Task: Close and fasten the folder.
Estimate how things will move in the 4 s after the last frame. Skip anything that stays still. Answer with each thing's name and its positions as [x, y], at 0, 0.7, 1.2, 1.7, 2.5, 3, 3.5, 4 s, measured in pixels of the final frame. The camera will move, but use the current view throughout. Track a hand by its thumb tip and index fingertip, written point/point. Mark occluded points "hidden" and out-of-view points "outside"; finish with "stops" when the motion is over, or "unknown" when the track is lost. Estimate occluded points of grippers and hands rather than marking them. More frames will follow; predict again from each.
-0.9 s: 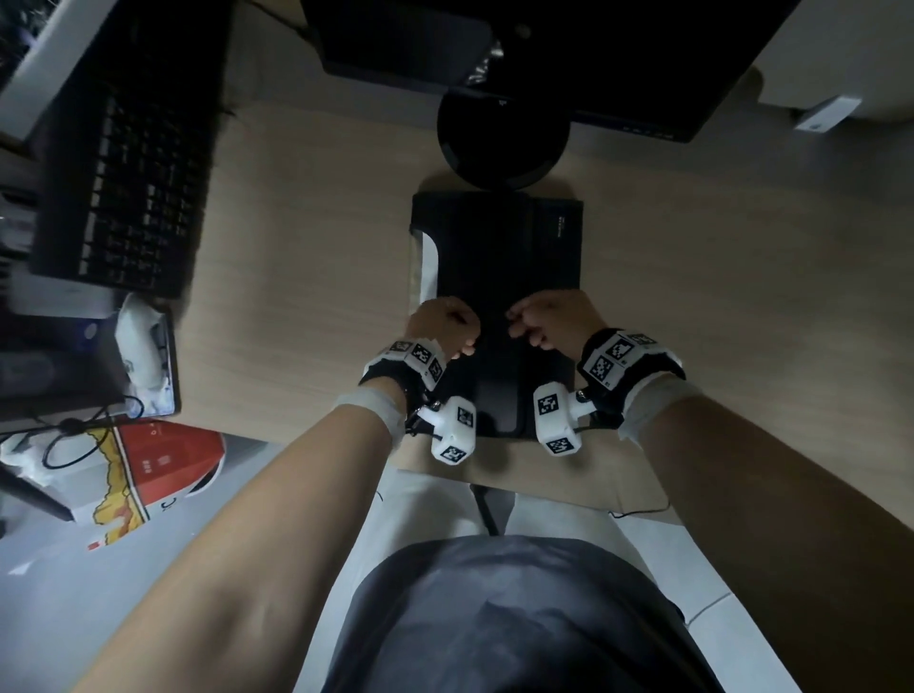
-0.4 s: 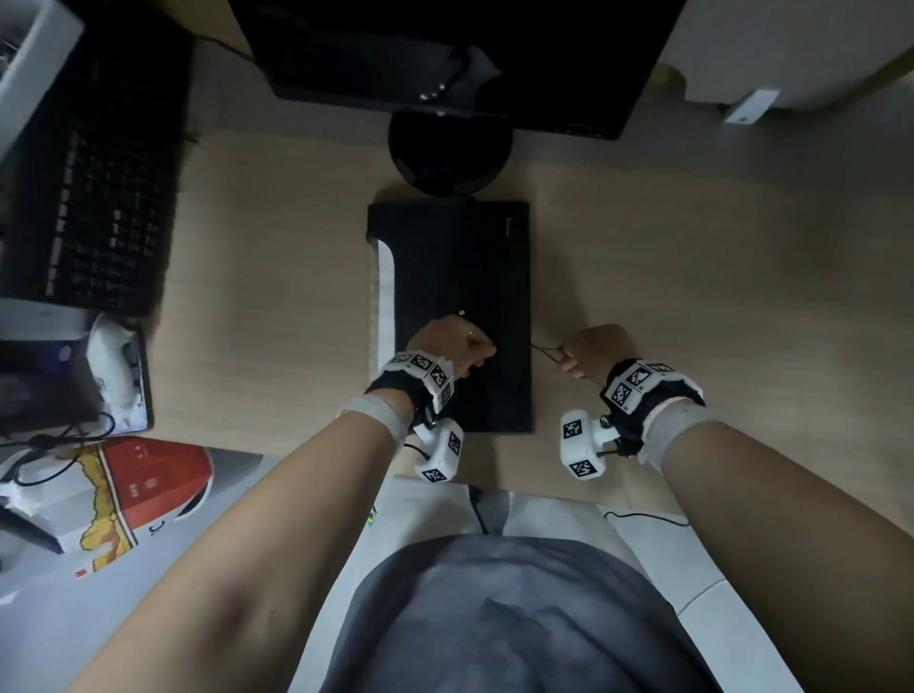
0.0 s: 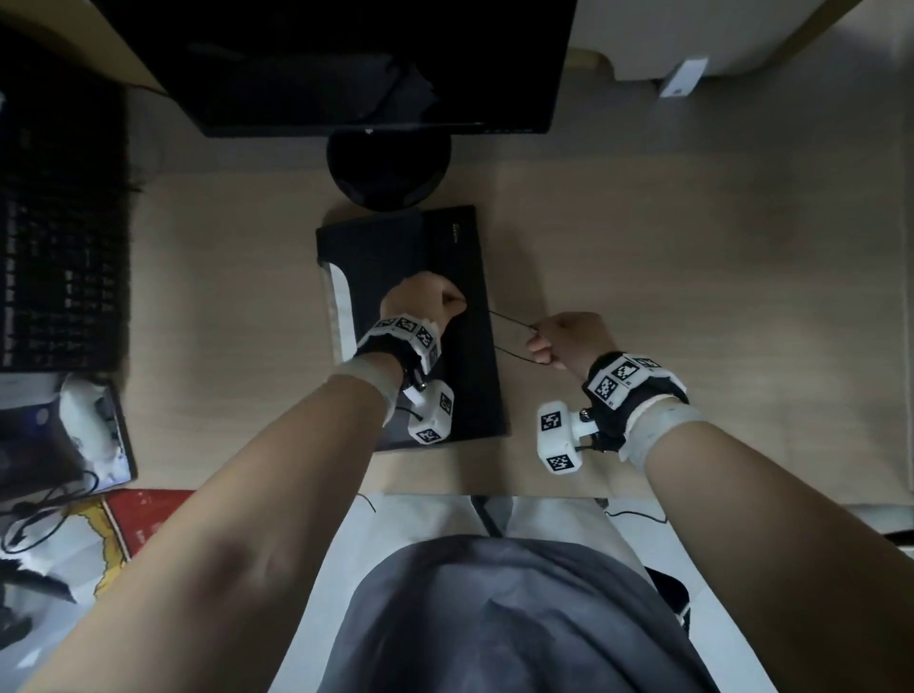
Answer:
left hand: [465, 302]/[465, 301] [408, 345]/[407, 346] [460, 319]/[456, 318] [404, 321]/[406, 316] [455, 307]/[455, 305] [394, 329]/[402, 325] [458, 326]/[460, 323] [410, 305]/[409, 303]
right hand: [543, 329]/[532, 337] [476, 340]/[468, 338] [526, 363]/[519, 358] [477, 341]/[471, 342] [505, 355]/[497, 345] [458, 355]/[452, 346] [494, 356]/[491, 346] [458, 335]/[452, 322]

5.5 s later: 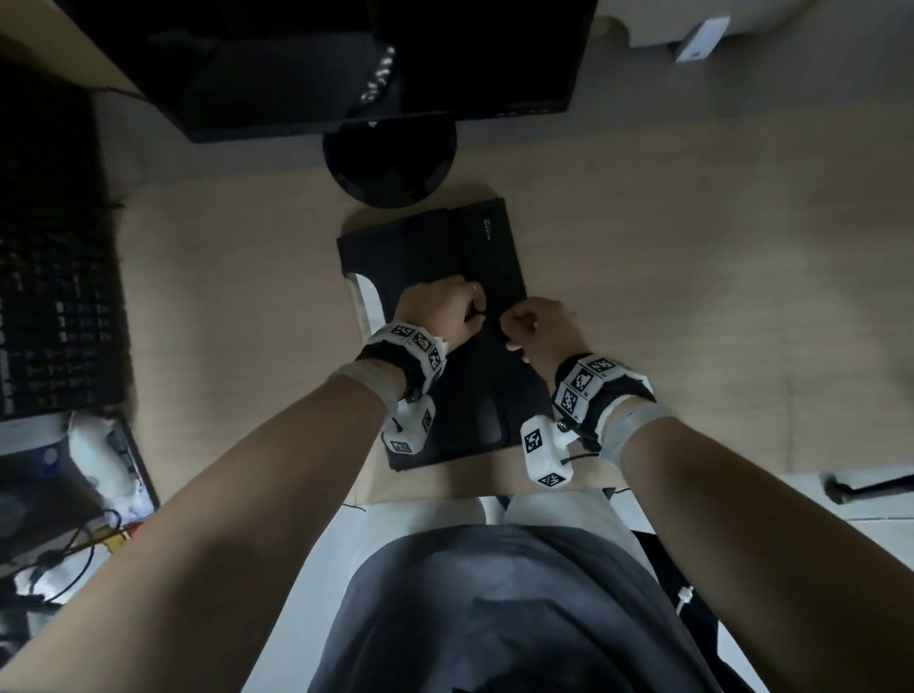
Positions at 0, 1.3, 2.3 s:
black document folder with cord closure: [443, 329] [541, 317] [821, 219]
left hand: [481, 312]/[480, 303] [503, 347]/[446, 341] [755, 257]/[699, 254]
right hand: [507, 321]/[501, 321] [585, 338]/[603, 326] [815, 252]/[862, 208]

